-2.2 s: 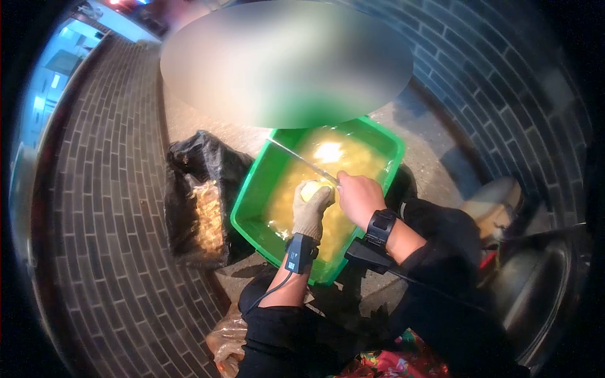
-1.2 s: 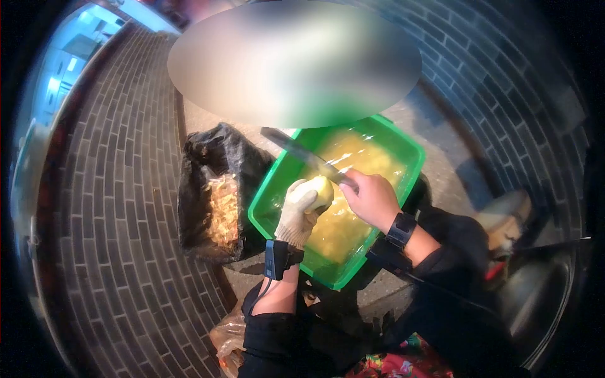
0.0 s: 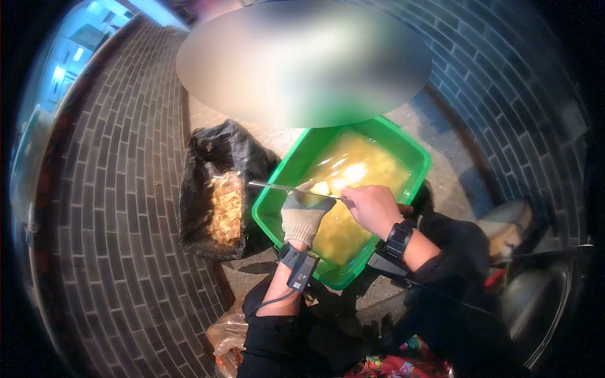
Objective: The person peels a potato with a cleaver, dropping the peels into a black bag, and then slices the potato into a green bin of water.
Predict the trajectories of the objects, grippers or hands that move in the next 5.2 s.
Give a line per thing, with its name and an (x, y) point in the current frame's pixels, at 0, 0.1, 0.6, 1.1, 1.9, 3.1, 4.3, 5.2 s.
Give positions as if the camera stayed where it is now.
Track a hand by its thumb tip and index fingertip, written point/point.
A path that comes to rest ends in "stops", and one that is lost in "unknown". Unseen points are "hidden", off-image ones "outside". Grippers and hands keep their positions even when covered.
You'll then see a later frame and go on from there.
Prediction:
cleaver with wooden handle: (310, 193) (312, 193) (308, 203) (308, 202) (343, 156) (316, 179) (348, 179) (317, 166)
peeled potato: (319, 192) (320, 192) (322, 198) (322, 197) (341, 193) (320, 203) (355, 211) (314, 197)
left hand: (331, 199)/(311, 187) (332, 201)/(312, 186) (336, 208)/(323, 188) (335, 209)/(322, 187) (352, 199)/(337, 181) (324, 208)/(320, 187) (364, 212)/(356, 199) (302, 189)/(312, 186)
right hand: (349, 202)/(348, 200) (351, 203)/(347, 201) (350, 205)/(346, 203) (347, 205)/(342, 203) (363, 186)/(366, 180) (346, 199)/(347, 195) (372, 199)/(377, 200) (340, 195)/(345, 193)

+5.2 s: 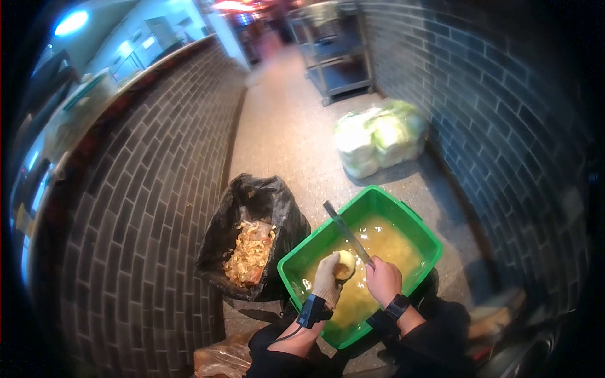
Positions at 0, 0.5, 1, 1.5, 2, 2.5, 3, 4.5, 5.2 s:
cleaver with wooden handle: (354, 241) (341, 238) (338, 243) (337, 247) (337, 251) (338, 250) (335, 247) (341, 246) (346, 239)
peeled potato: (344, 265) (336, 260) (336, 264) (336, 268) (336, 267) (338, 268) (338, 269) (327, 260) (329, 254)
left hand: (337, 256)/(343, 256) (314, 253)/(332, 253) (322, 254)/(337, 261) (326, 255)/(338, 263) (326, 256)/(338, 265) (331, 258)/(336, 263) (329, 259)/(339, 263) (342, 267)/(329, 247) (326, 260)/(327, 240)
right hand: (366, 268)/(370, 267) (337, 274)/(348, 263) (337, 279)/(353, 266) (338, 281)/(356, 268) (336, 282)/(355, 269) (337, 282)/(355, 269) (336, 284)/(353, 271) (357, 270)/(363, 264) (362, 267)/(366, 263)

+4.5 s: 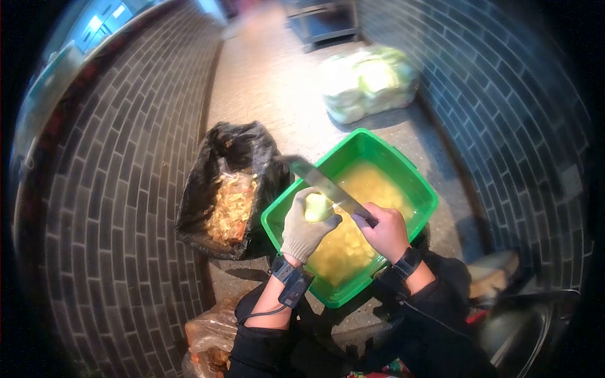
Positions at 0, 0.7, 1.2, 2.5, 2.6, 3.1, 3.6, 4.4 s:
cleaver with wooden handle: (333, 191) (339, 183) (348, 177) (346, 204) (346, 204) (346, 199) (368, 179) (369, 171)
left hand: (335, 216)/(319, 193) (317, 208)/(316, 184) (325, 219)/(328, 194) (308, 201)/(310, 190) (308, 202)/(311, 190) (304, 195)/(320, 191) (321, 202)/(327, 190) (323, 203)/(325, 192)
right hand: (353, 219)/(359, 212) (359, 216)/(363, 211) (366, 213)/(368, 207) (352, 231)/(352, 235) (352, 231)/(352, 236) (351, 226)/(352, 228) (359, 206)/(359, 211) (362, 199)/(360, 206)

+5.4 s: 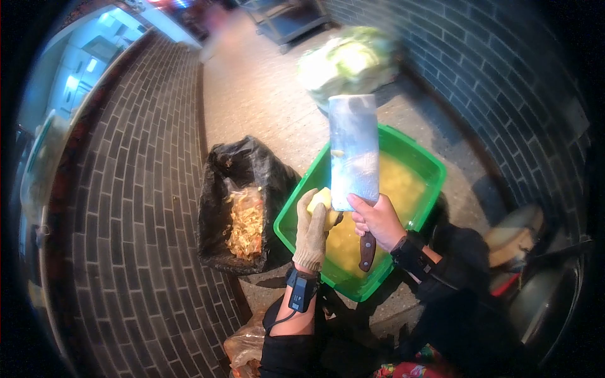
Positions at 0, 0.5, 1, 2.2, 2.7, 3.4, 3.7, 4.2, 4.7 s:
cleaver with wooden handle: (355, 167) (362, 178) (362, 181) (350, 184) (343, 188) (351, 195) (345, 193) (343, 194) (357, 189)
peeled potato: (323, 206) (326, 204) (329, 206) (327, 210) (327, 218) (330, 221) (332, 217) (331, 216) (344, 216)
left hand: (320, 204)/(317, 191) (325, 207)/(316, 195) (332, 209)/(325, 193) (337, 202)/(332, 196) (347, 217)/(336, 202) (356, 224)/(341, 201) (350, 220)/(333, 198) (350, 222)/(333, 201) (366, 224)/(348, 202)
right hand: (350, 198)/(350, 202) (351, 202)/(351, 207) (354, 202)/(358, 210) (348, 215)/(349, 217) (352, 220)/(353, 222) (375, 179)/(376, 182) (568, 179)/(568, 146) (348, 188)/(346, 176) (350, 192)/(353, 186)

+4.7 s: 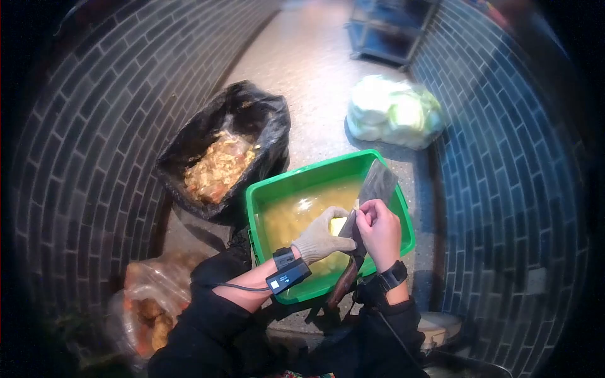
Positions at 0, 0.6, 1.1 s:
cleaver with wooden handle: (365, 214) (358, 214) (337, 193)
peeled potato: (338, 227) (332, 221) (315, 211)
left hand: (354, 245)/(347, 218) (347, 237)/(338, 213) (325, 213)/(324, 199)
right hand: (360, 212)/(365, 210) (458, 222)/(458, 215) (320, 194)/(321, 182)

